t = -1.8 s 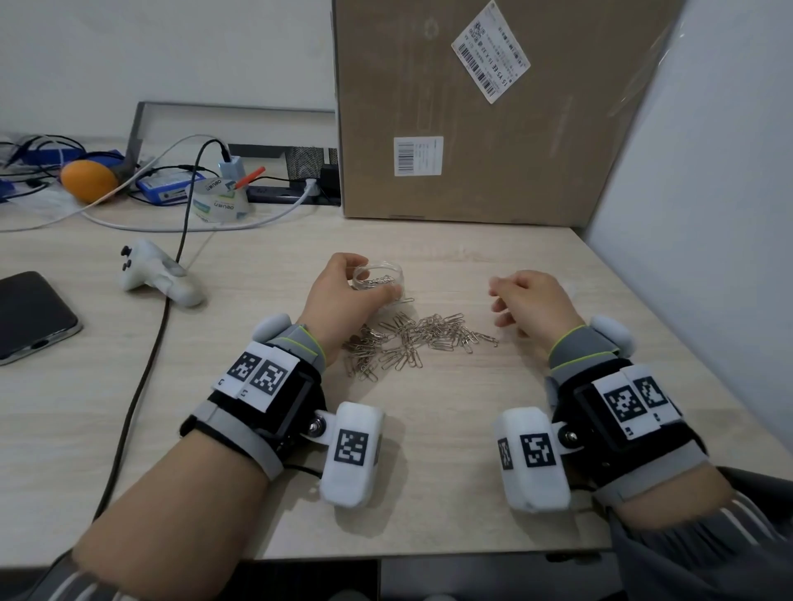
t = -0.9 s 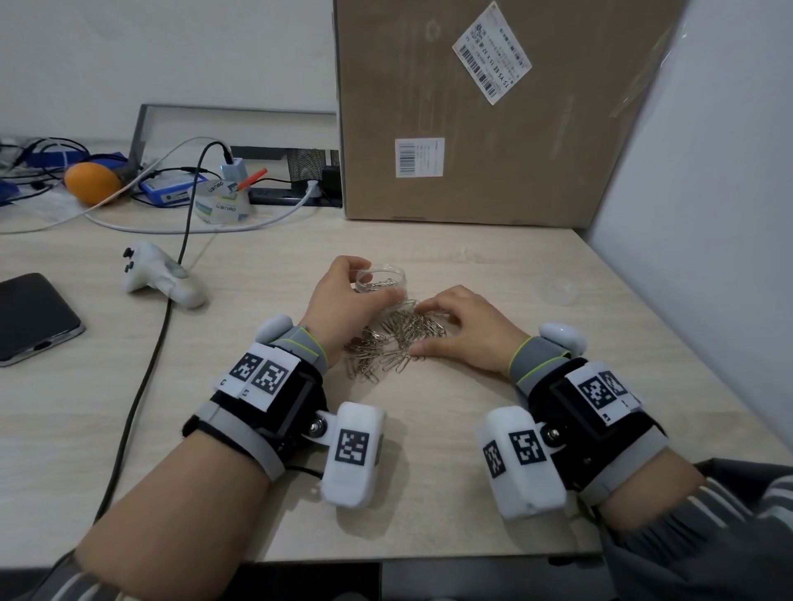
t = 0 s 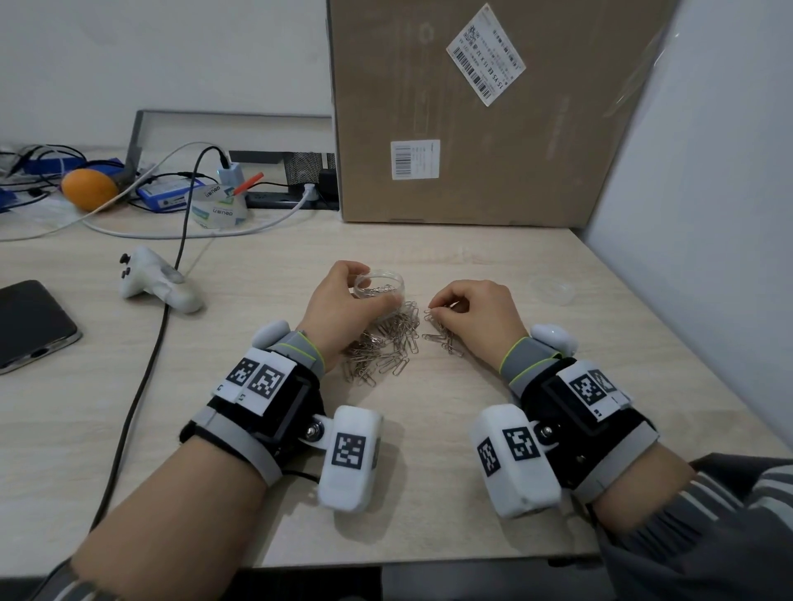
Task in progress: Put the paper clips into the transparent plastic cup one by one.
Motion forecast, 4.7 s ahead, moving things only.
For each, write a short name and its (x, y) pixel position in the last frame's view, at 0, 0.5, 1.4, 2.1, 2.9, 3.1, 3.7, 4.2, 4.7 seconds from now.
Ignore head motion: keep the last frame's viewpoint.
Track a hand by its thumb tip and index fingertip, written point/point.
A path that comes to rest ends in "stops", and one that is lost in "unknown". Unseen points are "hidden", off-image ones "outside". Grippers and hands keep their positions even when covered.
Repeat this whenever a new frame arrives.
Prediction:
small transparent plastic cup: (378, 290) (398, 305) (377, 289) (375, 289) (402, 304) (411, 311) (359, 274) stops
pile of metal paper clips: (388, 344) (388, 344) (388, 344) (388, 344) (388, 344) (388, 344) (388, 344) (383, 352) (433, 345)
small bunch of paper clips: (435, 318) (438, 276) hidden hidden hidden hidden hidden hidden hidden
small bunch of paper clips: hidden hidden hidden (413, 329) (412, 290) (406, 299) hidden hidden hidden
left hand: (401, 291)/(370, 268) (423, 313)/(398, 280) (400, 292)/(369, 265) (397, 292)/(365, 265) (425, 320)/(402, 281) (433, 330)/(417, 290) (384, 275)/(347, 253) stops
right hand: (436, 310)/(430, 310) (445, 272)/(444, 270) (403, 316)/(409, 296) (412, 333)/(409, 328) (425, 287)/(422, 287) (414, 294)/(408, 286) (392, 315)/(396, 291) (361, 377)/(343, 345) (410, 333)/(400, 334)

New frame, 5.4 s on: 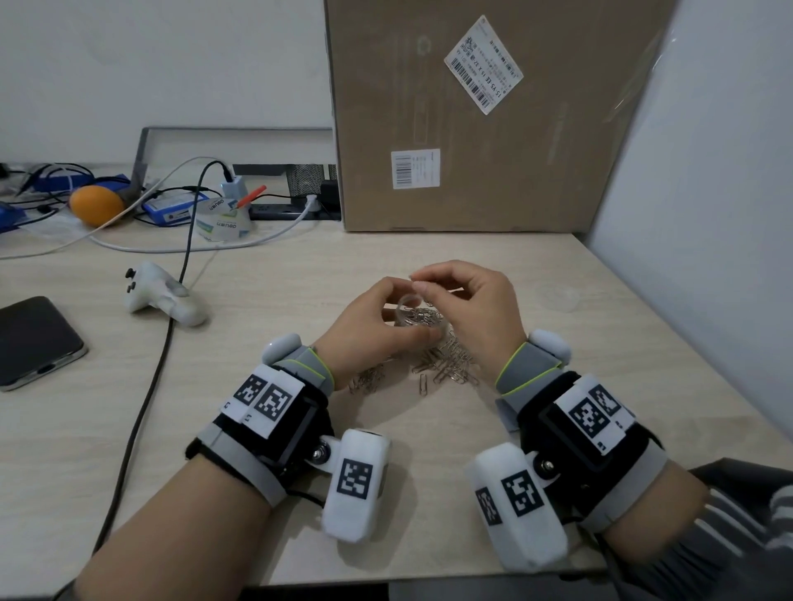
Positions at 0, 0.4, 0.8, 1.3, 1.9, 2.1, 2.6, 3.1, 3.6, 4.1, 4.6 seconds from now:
small transparent plastic cup: (420, 317) (382, 292) (323, 297) (317, 300) (317, 300) (317, 300) (317, 300) (317, 300) (317, 300) (321, 298) (324, 297)
pile of metal paper clips: (440, 361) (440, 361) (440, 361) (440, 361) (421, 358) (420, 357) (418, 359) (423, 361) (416, 367) (414, 357) (405, 354)
left hand: (442, 329)/(424, 292) (406, 297)/(375, 261) (340, 300)/(305, 275) (386, 294)/(386, 280) (396, 282)/(403, 277) (378, 285)/(384, 280) (400, 285)/(421, 310) (376, 305)/(374, 348) (389, 337)/(382, 381) (341, 257)/(336, 260) (350, 304)/(304, 286)
right hand: (419, 284)/(414, 274) (459, 258)/(441, 263) (476, 282)/(462, 297) (459, 295)/(454, 296) (431, 291)/(417, 289) (449, 291)/(442, 290) (434, 303)/(411, 321) (466, 307)/(464, 350) (442, 340)/(457, 379) (414, 363)/(423, 318) (412, 363)/(409, 341)

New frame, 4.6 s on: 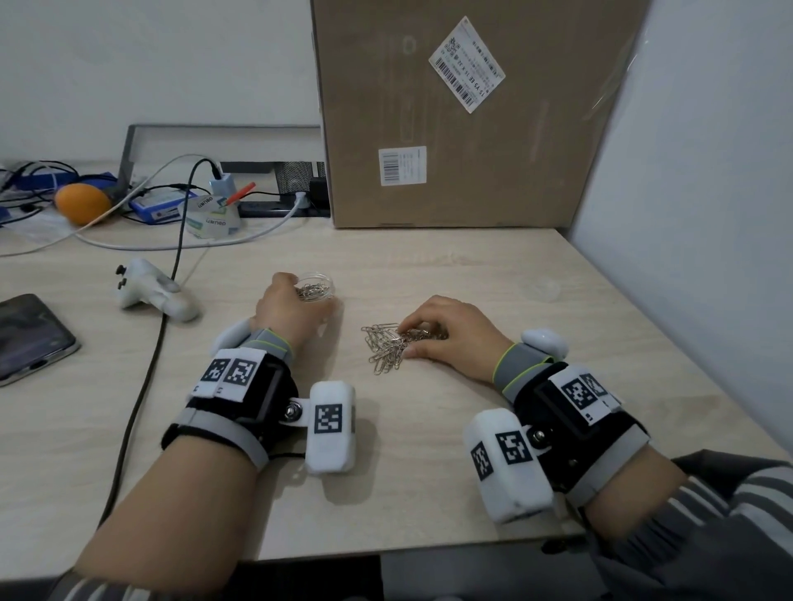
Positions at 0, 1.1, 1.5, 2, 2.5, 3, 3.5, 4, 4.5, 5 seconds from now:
small transparent plastic cup: (315, 291) (398, 311) (403, 309) (361, 282) (368, 285) (372, 294) (417, 317) (378, 283) (345, 270) (350, 275)
pile of metal paper clips: (394, 344) (422, 351) (422, 351) (390, 342) (432, 348) (432, 348) (432, 348) (432, 348) (436, 331) (422, 349)
small bunch of paper clips: (418, 333) (423, 272) hidden hidden hidden hidden hidden hidden hidden hidden
left hand: (340, 297)/(295, 281) (417, 328)/(399, 286) (422, 325)/(404, 285) (383, 289)/(351, 268) (386, 292)/(357, 271) (395, 302)/(367, 280) (431, 336)/(419, 295) (400, 290)/(368, 262) (365, 269)/(328, 252) (374, 277)/(339, 259)
right hand: (401, 354)/(398, 332) (430, 269)/(432, 257) (419, 279)/(409, 269) (373, 366)/(372, 320) (396, 338)/(390, 334) (418, 288)/(419, 279) (408, 281)/(406, 274) (421, 267)/(411, 268) (352, 366)/(335, 346) (412, 326)/(397, 312)

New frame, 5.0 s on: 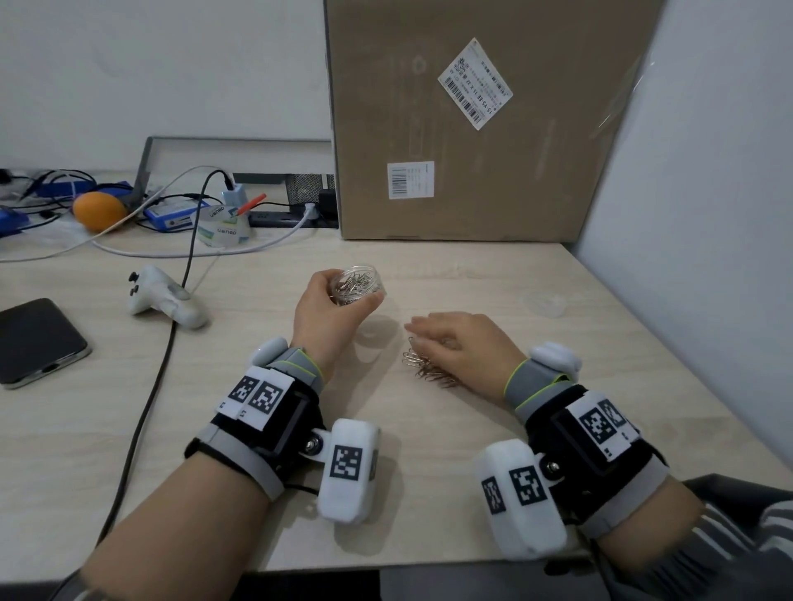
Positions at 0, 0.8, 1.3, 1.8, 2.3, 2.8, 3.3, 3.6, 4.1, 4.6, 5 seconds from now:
small transparent plastic cup: (357, 286) (363, 290) (369, 291) (382, 302) (432, 335) (423, 327) (388, 299) stops
pile of metal paper clips: (426, 363) (424, 356) (405, 353) (453, 360) (453, 360) (453, 360) (453, 360) (428, 354) (426, 351) (416, 349) (397, 350)
small bunch of paper clips: hidden hidden hidden (426, 331) (437, 300) (414, 310) hidden hidden hidden hidden hidden
left hand: (380, 289)/(347, 271) (385, 294)/(354, 276) (390, 295)/(361, 276) (403, 309)/(378, 287) (445, 354)/(434, 315) (445, 345)/(433, 310) (410, 308)/(384, 283) (406, 308)/(377, 286) stops
right hand: (417, 338)/(402, 324) (407, 391)/(406, 326) (406, 351)/(424, 343) (422, 322)/(427, 327) (426, 281)/(427, 284) (417, 293)/(411, 301) (479, 270)/(478, 339) (438, 296)/(446, 350) (467, 293)/(465, 325) (419, 383)/(419, 319) (409, 354)/(414, 341)

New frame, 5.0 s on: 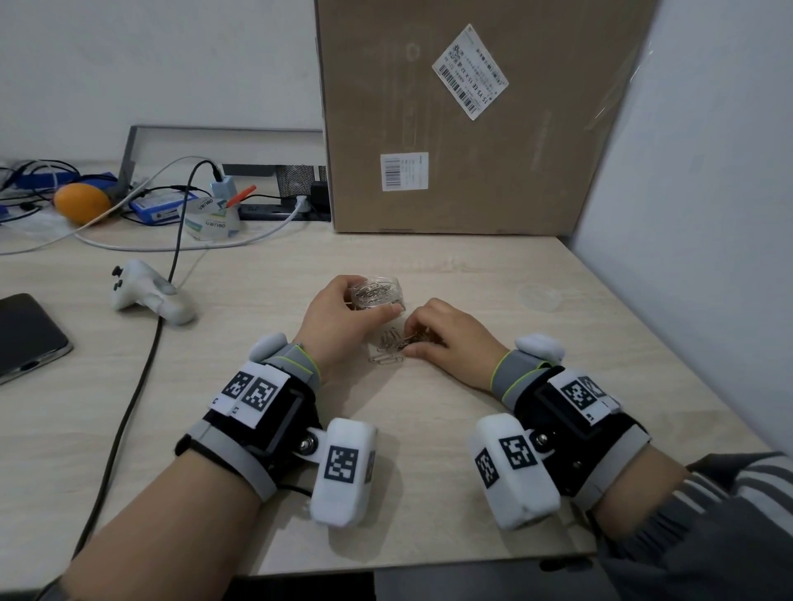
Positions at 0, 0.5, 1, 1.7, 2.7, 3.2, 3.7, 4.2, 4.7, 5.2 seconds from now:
small transparent plastic cup: (377, 296) (374, 298) (414, 323) (408, 313) (365, 295) (368, 297) (410, 318) (407, 313) (373, 295) (372, 295)
pile of metal paper clips: (390, 346) (419, 360) (419, 360) (419, 360) (419, 360) (419, 360) (419, 360) (419, 360) (421, 364) (424, 356)
small bunch of paper clips: (408, 341) (417, 323) (425, 272) hidden hidden hidden hidden hidden hidden hidden
left hand: (398, 304)/(370, 280) (396, 306)/(366, 283) (432, 340)/(414, 300) (425, 328)/(407, 292) (387, 300)/(356, 279) (390, 303)/(360, 280) (427, 334)/(408, 297) (422, 331)/(405, 291) (395, 303)/(365, 277) (396, 303)/(367, 278)
right hand: (403, 350)/(407, 336) (417, 325)/(416, 321) (426, 278)/(430, 271) (429, 275)/(410, 285) (394, 344)/(386, 340) (413, 331)/(404, 332) (420, 286)/(416, 278) (429, 278)/(415, 270) (404, 328)/(393, 322) (424, 308)/(444, 367)

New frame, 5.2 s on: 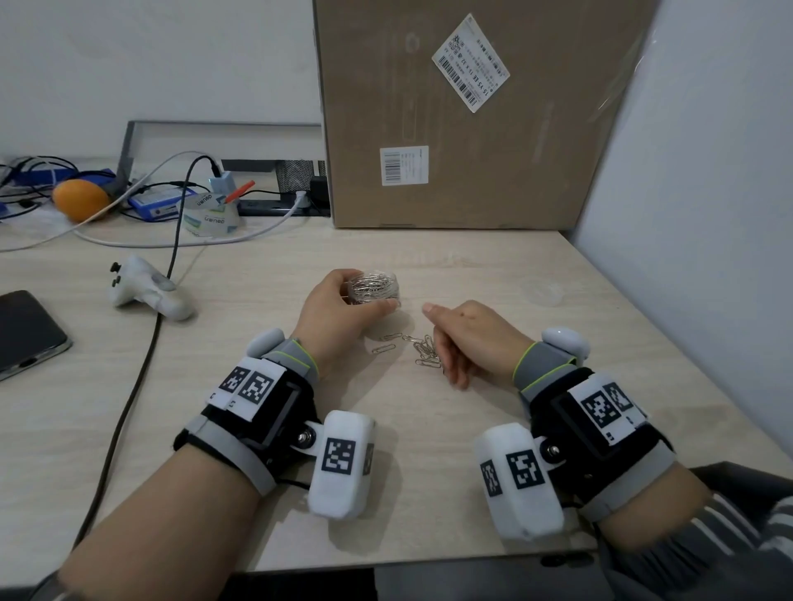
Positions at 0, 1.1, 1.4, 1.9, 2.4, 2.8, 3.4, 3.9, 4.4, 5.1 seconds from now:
small transparent plastic cup: (372, 290) (369, 292) (369, 292) (369, 293) (373, 298) (369, 285) (351, 277) (350, 278) (357, 286) (361, 290)
pile of metal paper clips: (424, 351) (394, 346) (394, 346) (394, 346) (394, 346) (394, 346) (391, 346) (389, 346) (402, 349) (407, 336)
left hand: (396, 298)/(367, 273) (394, 302)/(364, 279) (397, 304)/(365, 280) (393, 304)/(363, 280) (396, 310)/(369, 282) (391, 291)/(360, 273) (364, 281)/(341, 261) (365, 283)/(343, 262) (371, 288)/(350, 269) (378, 295)/(355, 274)
right hand: (424, 303)/(444, 362) (410, 333)/(412, 330) (412, 328)/(414, 326) (424, 328)/(421, 327) (451, 307)/(449, 305) (407, 318)/(403, 320) (354, 356)/(341, 351) (372, 360)/(360, 331) (399, 359)/(390, 341) (407, 336)/(401, 333)

